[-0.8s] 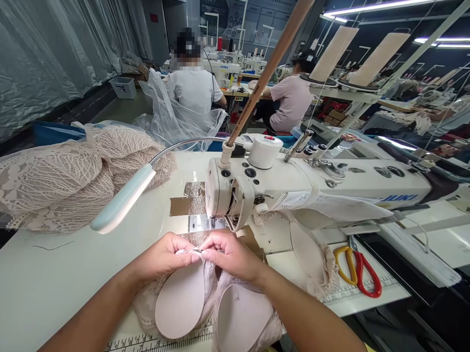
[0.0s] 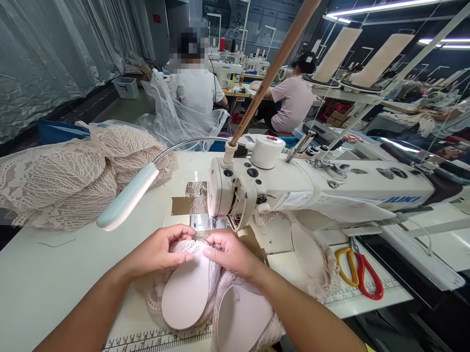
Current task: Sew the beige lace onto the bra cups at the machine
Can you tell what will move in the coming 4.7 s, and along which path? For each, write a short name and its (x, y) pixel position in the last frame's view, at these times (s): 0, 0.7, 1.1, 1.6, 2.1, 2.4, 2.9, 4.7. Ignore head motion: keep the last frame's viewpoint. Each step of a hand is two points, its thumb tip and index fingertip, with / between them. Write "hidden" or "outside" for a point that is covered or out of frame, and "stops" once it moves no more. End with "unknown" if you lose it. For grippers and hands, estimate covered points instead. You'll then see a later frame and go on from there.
beige lace bra cup: (185, 288) (182, 290) (182, 294) (183, 296) (180, 284) (178, 297) (177, 293) (140, 291)
small metal thread snips: (204, 240) (212, 247) (202, 249) (203, 242) (209, 246) (213, 251) (204, 248) (178, 273)
left hand: (194, 254)/(195, 239) (201, 254)/(197, 262) (203, 257)/(180, 263) (203, 257)/(183, 263) (194, 251)/(195, 250) (201, 259)/(201, 259) (202, 254)/(192, 265) (105, 296)/(108, 296)
right hand: (204, 251)/(206, 255) (205, 252)/(201, 246) (202, 254)/(202, 252) (202, 248)/(203, 248) (208, 258)/(204, 248) (204, 258)/(202, 248) (204, 254)/(201, 248) (175, 268)/(174, 271)

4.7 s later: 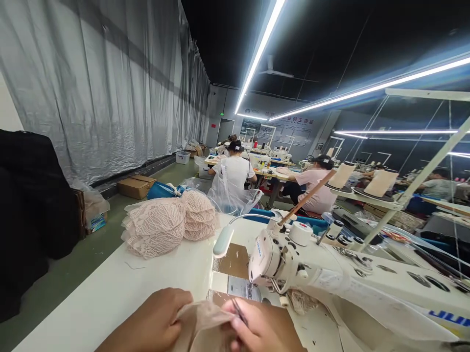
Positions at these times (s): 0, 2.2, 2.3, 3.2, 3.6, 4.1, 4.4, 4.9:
beige lace bra cup: (200, 328) outside outside outside (196, 297) (168, 311) (150, 292) (142, 295)
small metal thread snips: (239, 313) outside outside (259, 351) outside stops
right hand: (230, 315)/(224, 321) outside outside (251, 349)/(239, 338) outside/(264, 338) outside/(271, 348) unknown

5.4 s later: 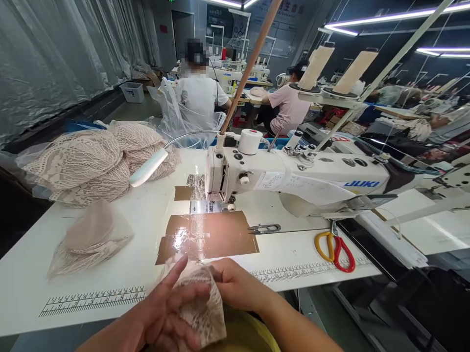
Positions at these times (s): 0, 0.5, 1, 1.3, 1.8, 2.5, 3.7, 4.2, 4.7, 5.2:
beige lace bra cup: (195, 298) (206, 290) (197, 280) (199, 283) (195, 278) (206, 262) (195, 294) (196, 287) (174, 218) (190, 224)
left hand: outside/(180, 263) (191, 301)/(204, 282) (190, 253)/(197, 251) (192, 258)/(199, 272) (172, 250)/(182, 259) (166, 310)/(173, 293) (192, 277)/(197, 289) (199, 256)/(193, 267) (195, 216)/(192, 224) (210, 226)/(205, 237)
right hand: (200, 296)/(202, 302) (217, 268)/(211, 240) (213, 289)/(210, 249) (221, 248)/(211, 259) (224, 254)/(220, 265) (209, 264)/(210, 256) (195, 274)/(194, 272) (202, 259)/(205, 261) (229, 224)/(225, 226) (219, 229)/(215, 231)

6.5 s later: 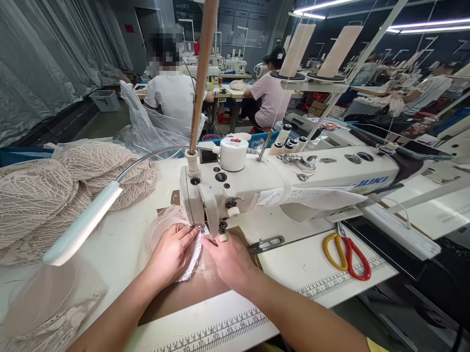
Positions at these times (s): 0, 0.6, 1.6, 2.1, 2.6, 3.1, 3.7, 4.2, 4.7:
beige lace bra cup: (50, 308) (50, 308) (167, 324) (207, 348) (284, 287) (184, 320) (193, 342) (187, 327) (212, 313)
beige lace bra cup: (175, 244) (145, 256) (134, 267) (134, 267) (61, 307) (56, 312) stops
left hand: (193, 240)/(201, 238) (168, 256)/(170, 235) outside/(147, 338) (165, 310)/(167, 307) (118, 333)/(112, 282) outside/(178, 317) outside/(186, 316) (137, 329)/(184, 291) unknown
right hand: (219, 250)/(203, 240) (217, 246)/(204, 238) (175, 323)/(157, 305) outside/(214, 351) (255, 333)/(253, 332) (217, 304)/(216, 304) (208, 316)/(219, 297) (211, 323)/(222, 325) (217, 309)/(221, 301)

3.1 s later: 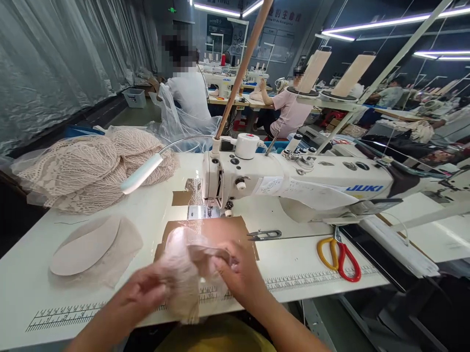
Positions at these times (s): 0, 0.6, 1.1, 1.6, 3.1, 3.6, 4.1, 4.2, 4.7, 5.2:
beige lace bra cup: (189, 272) (194, 289) (190, 279) (213, 268) (198, 304) (155, 213) (180, 228) (182, 231) (185, 223) (186, 220)
left hand: (166, 286)/(186, 265) (175, 297)/(191, 269) (157, 264)/(191, 252) unknown
right hand: (218, 261)/(217, 261) (211, 263)/(220, 257) (214, 265)/(220, 274) (219, 256)/(222, 257) (199, 270)/(204, 272) (229, 234)/(225, 234) (219, 237)/(213, 238) (218, 234)/(212, 235) (219, 226)/(211, 222) (222, 232)/(210, 222)

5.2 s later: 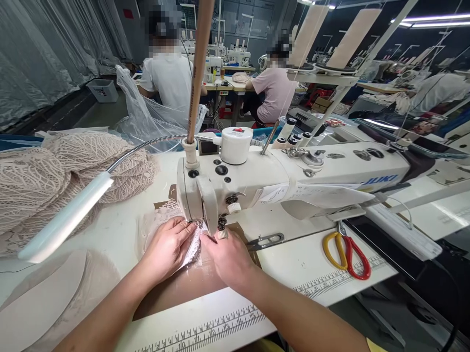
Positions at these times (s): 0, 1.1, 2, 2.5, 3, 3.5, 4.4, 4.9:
beige lace bra cup: (173, 238) (186, 301) (186, 268) (170, 269) (169, 267) (169, 266) stops
left hand: (191, 235)/(197, 233) (199, 267)/(207, 255) (184, 252)/(200, 242) (192, 263)/(190, 273) (193, 273)/(204, 269) (193, 275)/(207, 268) (189, 275)/(207, 260) (189, 270)/(205, 250)
right hand: (217, 247)/(202, 236) (217, 250)/(202, 242) (216, 243)/(208, 242) (222, 245)/(211, 245) (230, 285)/(212, 280) (228, 285)/(208, 277) (231, 276)/(214, 271) (230, 277)/(217, 274)

